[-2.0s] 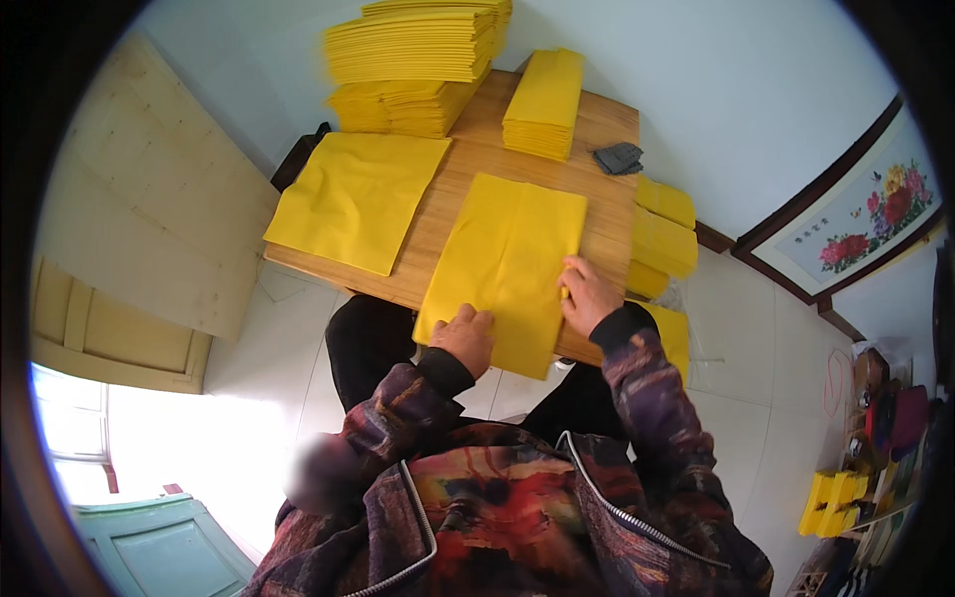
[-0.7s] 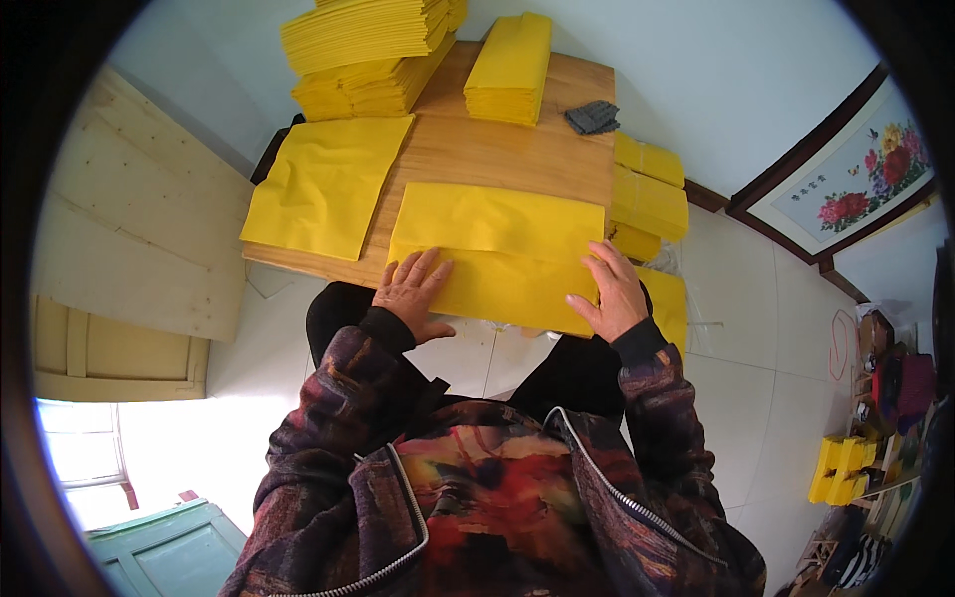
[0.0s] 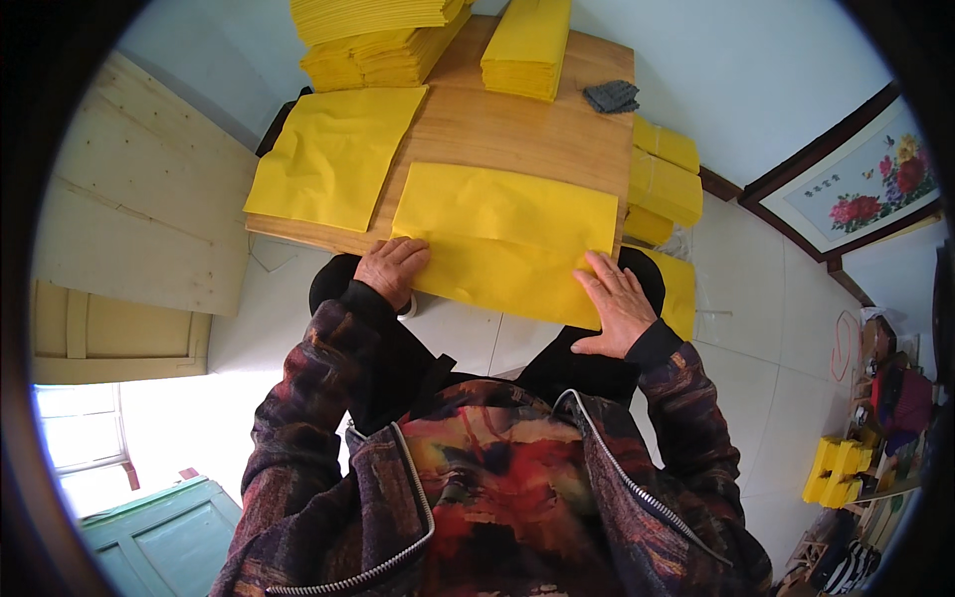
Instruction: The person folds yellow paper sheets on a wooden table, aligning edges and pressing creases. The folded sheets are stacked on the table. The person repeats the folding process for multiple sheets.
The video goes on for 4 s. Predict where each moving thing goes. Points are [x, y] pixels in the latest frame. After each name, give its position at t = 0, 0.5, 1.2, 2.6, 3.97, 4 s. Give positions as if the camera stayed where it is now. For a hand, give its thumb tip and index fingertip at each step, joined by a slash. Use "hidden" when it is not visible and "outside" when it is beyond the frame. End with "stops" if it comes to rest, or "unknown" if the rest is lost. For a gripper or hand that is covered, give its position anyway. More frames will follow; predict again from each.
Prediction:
left hand: [407, 275]/[427, 254] [405, 280]/[419, 263] [401, 250]/[405, 238] [393, 234]/[388, 211] [404, 231]/[391, 206] [404, 231]/[391, 205]
right hand: [579, 342]/[583, 274] [597, 320]/[588, 279] [599, 292]/[600, 277] [604, 256]/[621, 233] [605, 251]/[611, 241] [605, 251]/[610, 242]

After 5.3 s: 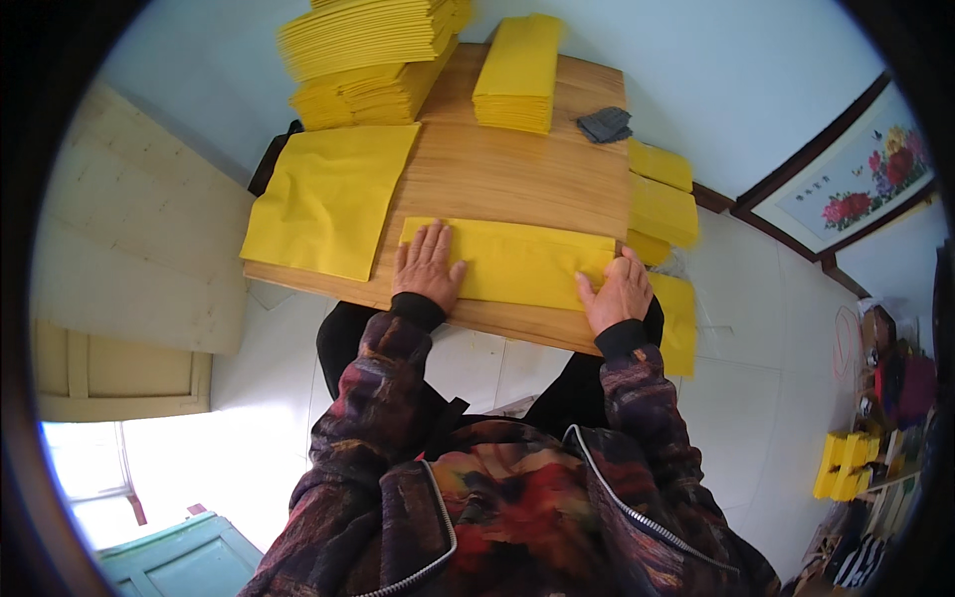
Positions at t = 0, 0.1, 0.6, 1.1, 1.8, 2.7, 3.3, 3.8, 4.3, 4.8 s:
yellow paper sheet: [510, 264] [513, 263] [511, 259] [513, 260] [513, 262] [489, 264] [502, 260] [501, 262] [509, 262] [515, 263]
right hand: [584, 277]/[615, 265] [585, 276]/[614, 262] [484, 285]/[523, 236] [542, 290]/[583, 246] [551, 357]/[591, 300] unknown

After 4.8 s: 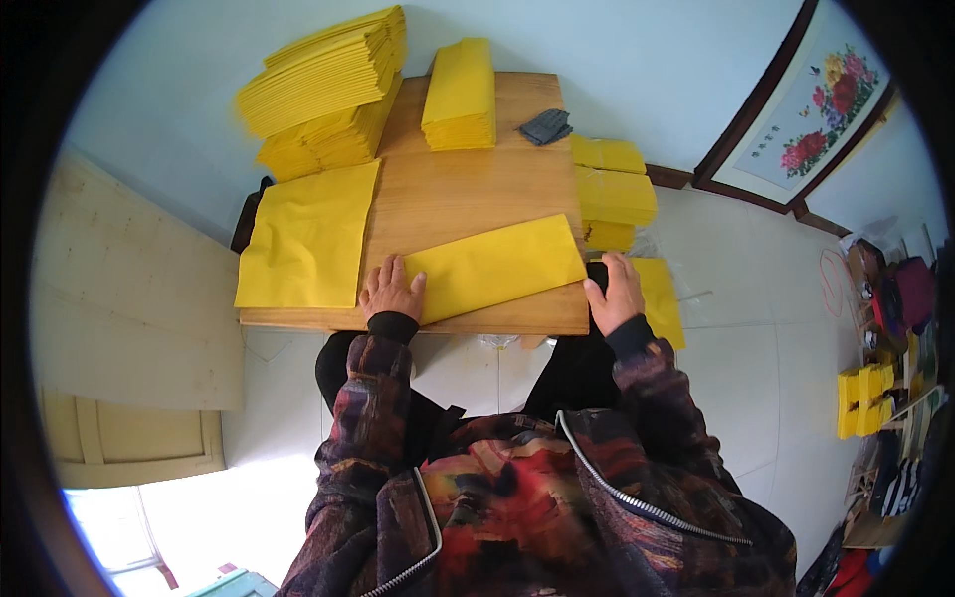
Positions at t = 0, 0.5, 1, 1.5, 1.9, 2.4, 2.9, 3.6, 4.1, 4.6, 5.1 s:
yellow paper sheet: [485, 269] [502, 302] [513, 290] [497, 124] [458, 67] [460, 80] [462, 85] [452, 85] stops
left hand: [422, 280]/[395, 260] [415, 339]/[410, 337] [470, 340]/[479, 327] [475, 177]/[481, 152] [440, 86]/[442, 83] [440, 101]/[439, 97] [448, 103]/[435, 94] [441, 194]/[442, 183] [339, 318]/[317, 299] [345, 309]/[342, 295] [340, 304]/[339, 297]
right hand: [589, 282]/[606, 257] [521, 349]/[520, 340] [531, 328]/[530, 318] [533, 158]/[527, 147] [481, 75]/[478, 73] [478, 92]/[481, 85] [472, 99]/[482, 90] [532, 154]/[532, 145] [486, 290]/[483, 275] [482, 301]/[476, 282] [484, 300]/[478, 281]

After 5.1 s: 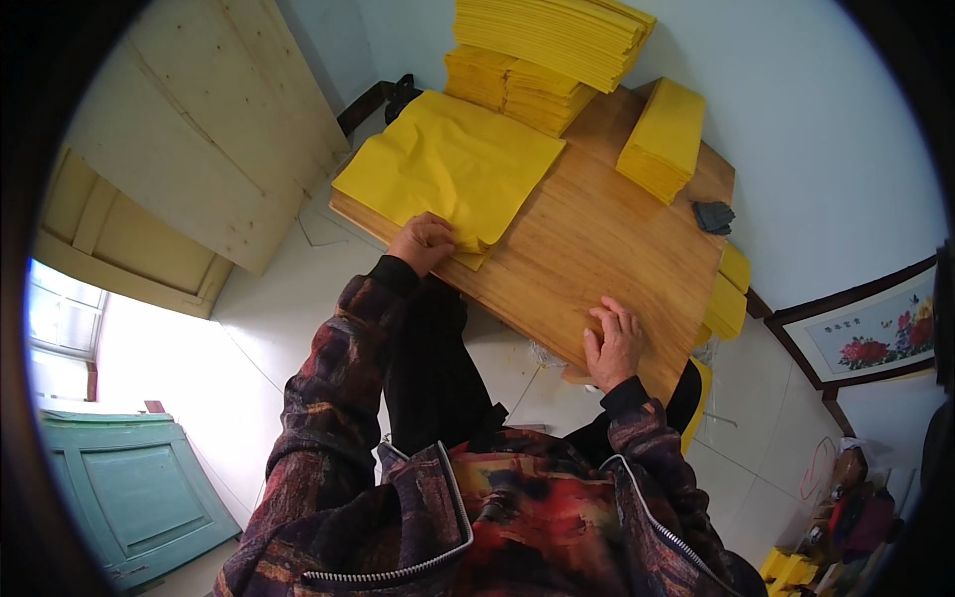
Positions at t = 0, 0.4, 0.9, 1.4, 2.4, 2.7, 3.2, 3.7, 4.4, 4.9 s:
left hand: [449, 250]/[452, 243] [448, 247]/[450, 242] [448, 239]/[447, 236] [444, 242]/[444, 240] [457, 238]/[459, 236] [456, 233]/[458, 231] [459, 222]/[469, 222] [466, 230]/[476, 230] stops
right hand: [590, 334]/[596, 315] [590, 333]/[596, 314] [592, 331]/[598, 316] [705, 227]/[713, 223] [497, 238]/[502, 224] [499, 240]/[505, 234] [502, 230]/[503, 228] [501, 223]/[503, 231] [502, 217]/[504, 225] [500, 239]/[507, 238]

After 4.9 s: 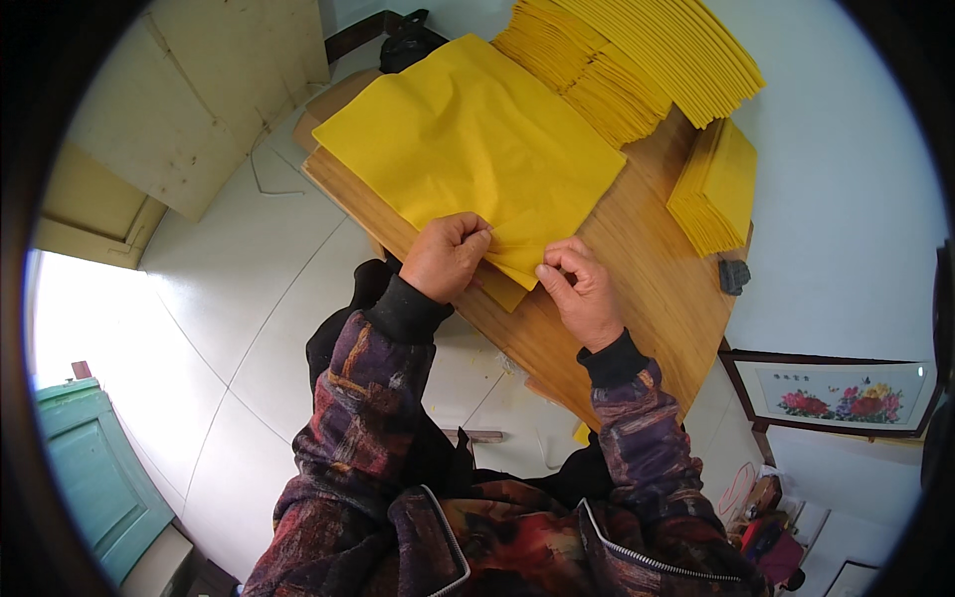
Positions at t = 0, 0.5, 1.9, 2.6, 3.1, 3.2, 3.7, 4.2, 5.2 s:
left hand: [489, 234]/[492, 243] [498, 247]/[496, 241] [490, 245]/[491, 246] [497, 257]/[488, 239] [487, 254]/[490, 241] [487, 253]/[490, 242] [489, 245]/[490, 240] stops
right hand: [538, 268]/[545, 267] [533, 263]/[542, 264] [530, 252]/[536, 252] [537, 231]/[537, 235] [541, 241]/[540, 232] [546, 244]/[546, 230] [534, 291]/[534, 276] [531, 272]/[542, 272] [526, 279]/[533, 275]

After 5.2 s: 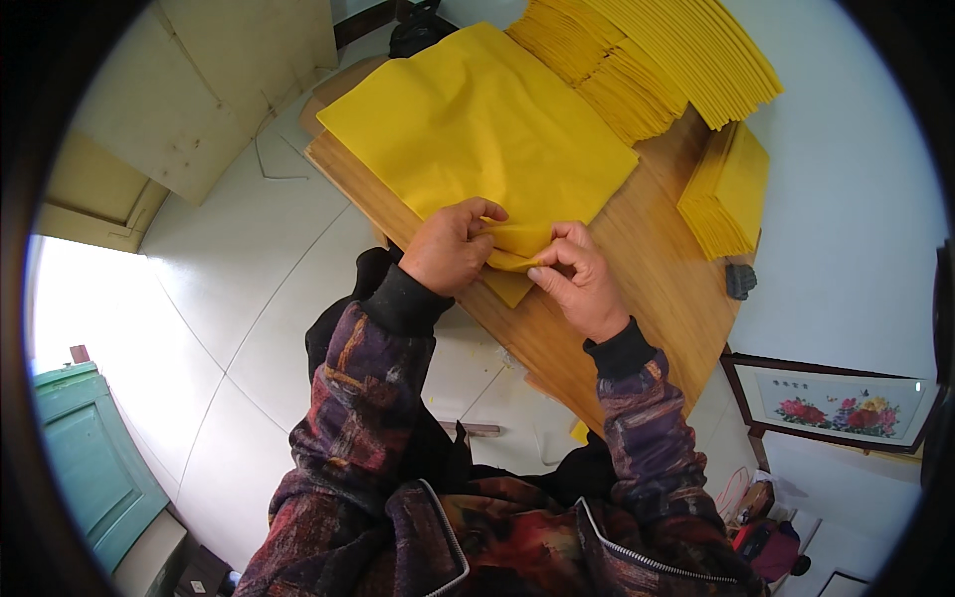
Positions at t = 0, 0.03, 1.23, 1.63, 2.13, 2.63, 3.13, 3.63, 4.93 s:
wrinkled yellow paper sheets: [479, 142] [478, 142] [479, 143] [488, 142] [504, 151] [488, 149] [479, 141] stops
left hand: [491, 238]/[502, 223] [491, 238]/[502, 224] [489, 241]/[499, 220] [475, 238]/[486, 213] [459, 238]/[467, 214] [485, 236]/[488, 212] [492, 234]/[498, 213] [498, 241]/[504, 217] [480, 255]/[503, 211]
right hand: [531, 274]/[539, 270] [531, 273]/[539, 269] [544, 280]/[551, 263] [573, 281]/[576, 271] [723, 287]/[729, 289] [691, 284]/[691, 286] [538, 278]/[547, 274] [539, 266]/[551, 263] [537, 270]/[547, 264]

